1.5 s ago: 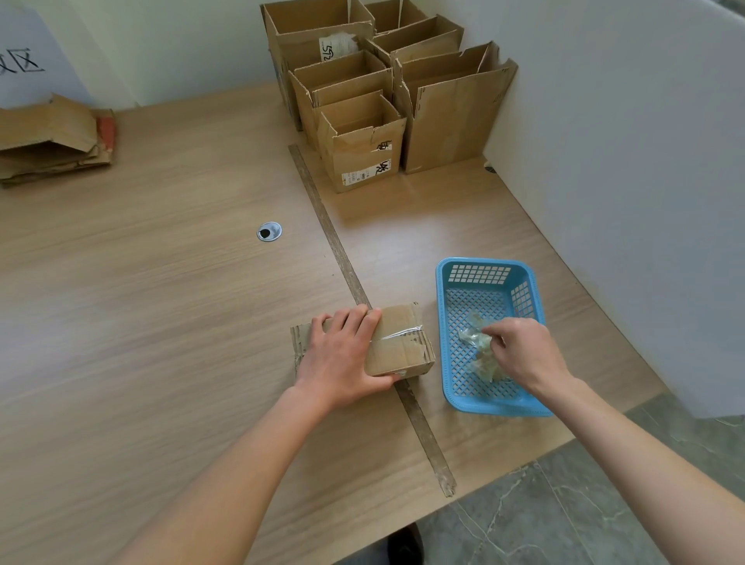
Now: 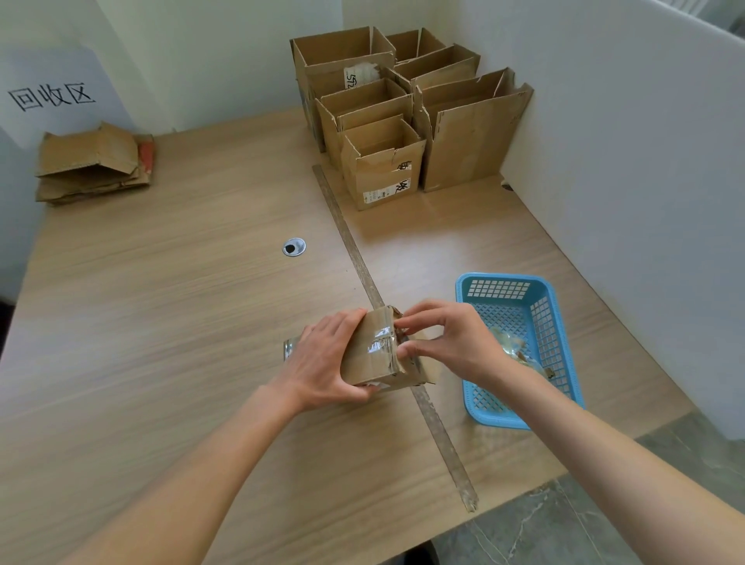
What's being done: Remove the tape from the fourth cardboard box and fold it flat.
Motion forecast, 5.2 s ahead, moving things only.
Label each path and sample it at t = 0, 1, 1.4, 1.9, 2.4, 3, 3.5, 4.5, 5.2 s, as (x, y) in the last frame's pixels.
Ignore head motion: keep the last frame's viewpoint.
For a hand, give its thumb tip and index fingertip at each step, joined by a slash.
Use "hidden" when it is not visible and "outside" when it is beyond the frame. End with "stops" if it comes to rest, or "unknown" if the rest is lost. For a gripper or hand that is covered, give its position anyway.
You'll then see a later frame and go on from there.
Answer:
small printed cardboard box with white label: (363, 350) (371, 366) (362, 363) (352, 362) (334, 349) (325, 347) (360, 342) (311, 361) (310, 391)
left hand: (378, 390)/(366, 311) (388, 405)/(399, 329) (376, 405)/(397, 325) (381, 373)/(336, 332) (339, 378)/(333, 306) (361, 380)/(323, 312) (375, 356)/(335, 311) (313, 383)/(328, 308) (315, 410)/(336, 338)
right hand: (393, 348)/(393, 325) (432, 376)/(439, 377) (432, 352)/(414, 332) (372, 370)/(360, 334) (352, 342)/(356, 341) (337, 342)/(343, 342) (362, 307)/(369, 304) (358, 344)/(339, 318) (365, 391)/(366, 387)

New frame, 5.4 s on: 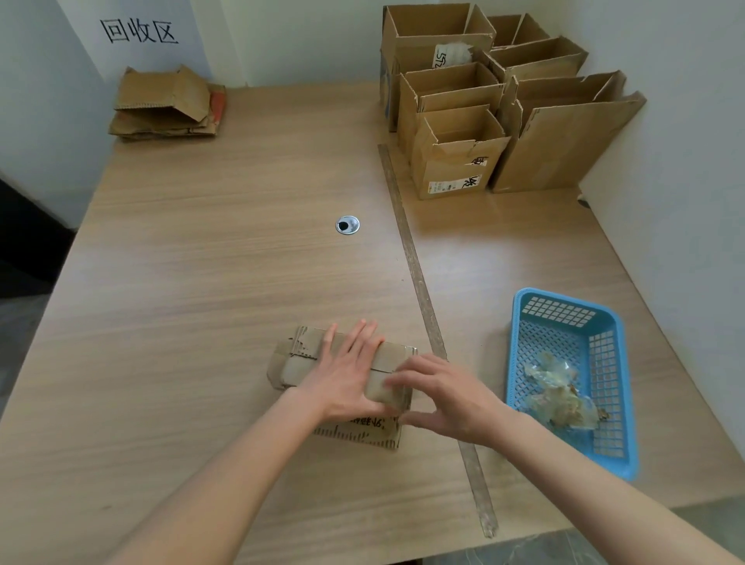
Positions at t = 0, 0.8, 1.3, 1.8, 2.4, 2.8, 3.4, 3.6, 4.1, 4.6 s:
small printed cardboard box with white label: (347, 384) (347, 383) (345, 384) (345, 383) (352, 379) (354, 380) (369, 379) (394, 382) stops
blue plastic basket: (570, 379) (570, 379) (570, 379) (570, 379) (570, 379) (570, 379) (570, 379) (570, 379) (590, 370) (593, 358)
crumpled wad of clear tape: (561, 394) (561, 394) (561, 394) (561, 394) (561, 394) (561, 394) (561, 394) (564, 394) (587, 382) (572, 353)
strip of clear tape: hidden hidden (409, 351) (436, 348) (446, 366) (434, 370) (541, 359) (550, 374) hidden hidden
left hand: (397, 408)/(381, 331) (397, 407)/(386, 329) (394, 405)/(384, 330) (393, 408)/(385, 330) (403, 401)/(386, 329) (403, 401)/(387, 331) (427, 395)/(401, 325) (456, 397)/(424, 328) stops
right hand: (399, 416)/(388, 388) (403, 419)/(399, 393) (392, 404)/(400, 399) (447, 354)/(458, 349) (527, 370)/(524, 350) (423, 373)/(437, 360) (550, 362)/(557, 351) (546, 403)/(550, 373) (574, 399)/(567, 390) (561, 355)/(557, 353)

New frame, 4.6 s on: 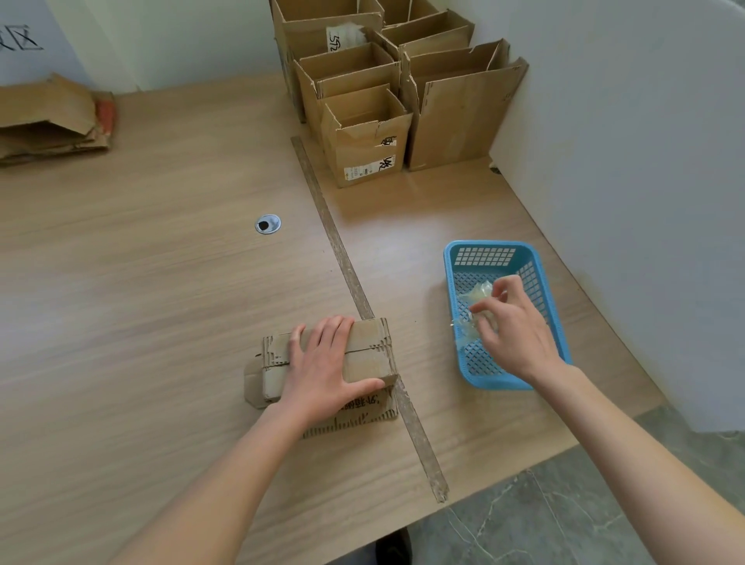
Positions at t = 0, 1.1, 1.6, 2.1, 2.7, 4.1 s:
small printed cardboard box with white label: (326, 375) (327, 374) (326, 376) (326, 375) (331, 381) (321, 359)
crumpled wad of clear tape: (477, 312) (499, 324) (492, 332) stops
left hand: (385, 379)/(351, 314) (384, 379)/(349, 315) (384, 379)/(349, 315) (386, 380)/(349, 313) (306, 359)/(291, 326) (243, 343)/(234, 310)
right hand: (479, 316)/(477, 315) (537, 318)/(541, 325) (512, 331)/(502, 320) (458, 334)/(455, 319) (360, 376)/(367, 340) (403, 331)/(405, 288)

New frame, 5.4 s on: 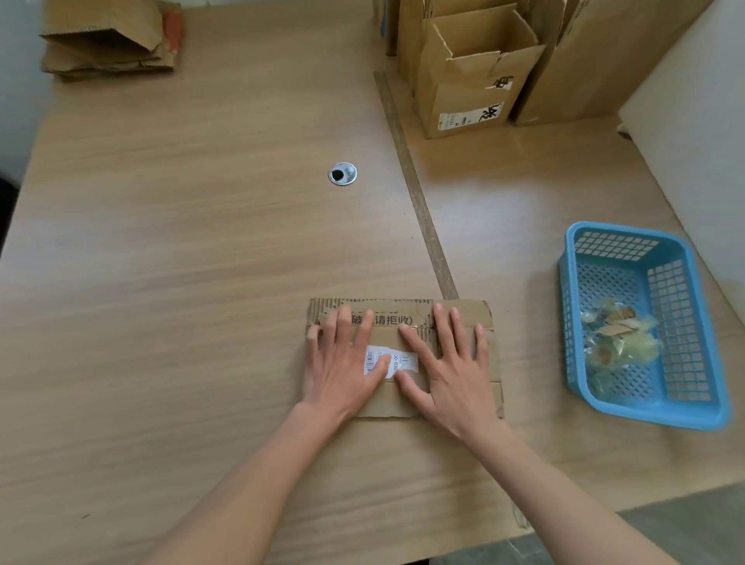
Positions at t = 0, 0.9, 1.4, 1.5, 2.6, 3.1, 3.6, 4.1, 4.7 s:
small printed cardboard box with white label: (403, 358) (401, 350) (406, 360) (412, 366) outside outside outside outside outside
left hand: (384, 355)/(364, 315) (383, 355)/(364, 312) (350, 375)/(323, 333) (359, 381)/(328, 334) unknown
right hand: (401, 370)/(409, 324) (401, 366)/(407, 318) (441, 385)/(481, 337) (438, 390)/(473, 341) outside outside outside outside outside

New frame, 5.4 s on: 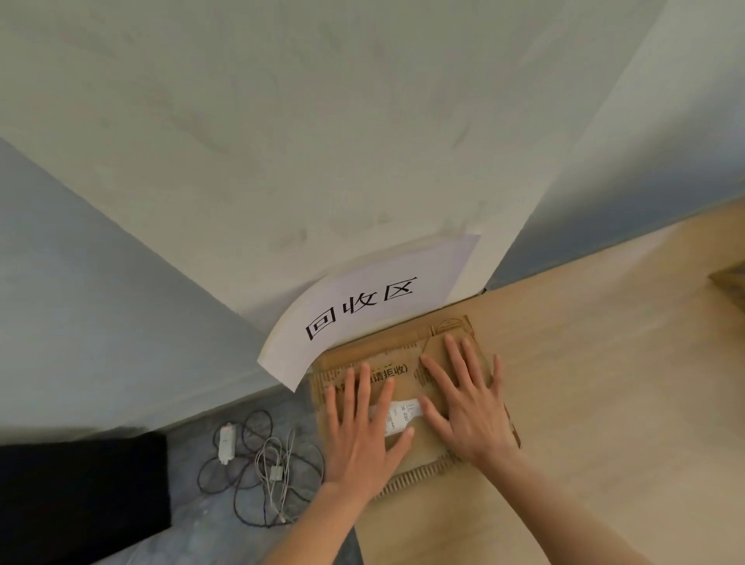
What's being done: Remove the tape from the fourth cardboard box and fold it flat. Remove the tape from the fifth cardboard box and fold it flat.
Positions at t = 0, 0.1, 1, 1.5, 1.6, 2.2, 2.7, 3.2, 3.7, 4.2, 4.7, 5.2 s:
small printed cardboard box with white label: (407, 405) (408, 407) (409, 396) (410, 408) (408, 411) (408, 385) (418, 378) (397, 370) stops
left hand: (411, 425)/(385, 376) (408, 425)/(384, 377) (427, 414)/(400, 371) (425, 415)/(401, 371) (425, 416)/(401, 372) (432, 416)/(403, 367) outside/(434, 543) unknown
right hand: (423, 398)/(428, 354) (421, 396)/(428, 354) (429, 393)/(457, 341) (431, 392)/(456, 347) (431, 394)/(455, 347) (439, 394)/(469, 344) outside unknown

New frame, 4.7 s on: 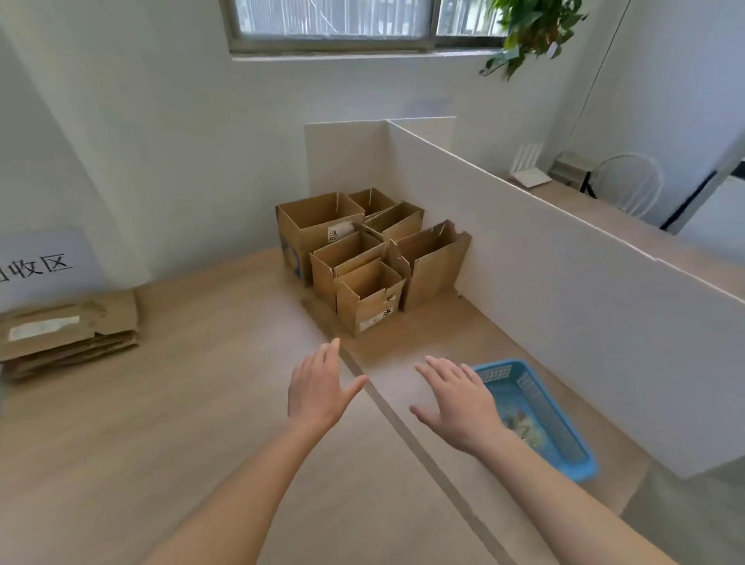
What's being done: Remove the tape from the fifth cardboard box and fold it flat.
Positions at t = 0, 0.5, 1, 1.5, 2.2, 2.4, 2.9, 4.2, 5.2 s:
small cardboard box with black-marked labels: (370, 298) (370, 298) (370, 301) (344, 327) (367, 487) (368, 490) (373, 506) (380, 509) (385, 519)
left hand: (367, 372)/(334, 336) (370, 325)/(335, 303) (374, 322)/(339, 307) (346, 350)/(311, 349) (372, 524)/(301, 463) (370, 533)/(305, 485) (388, 508)/(343, 450) (398, 527)/(368, 464) (399, 492)/(356, 445)
right hand: (410, 401)/(417, 360) (389, 359)/(389, 334) (400, 349)/(398, 325) (378, 349)/(374, 322) (383, 439)/(388, 419) (391, 473)/(386, 434) (404, 496)/(390, 471) (404, 478)/(393, 458) (397, 465)/(405, 465)

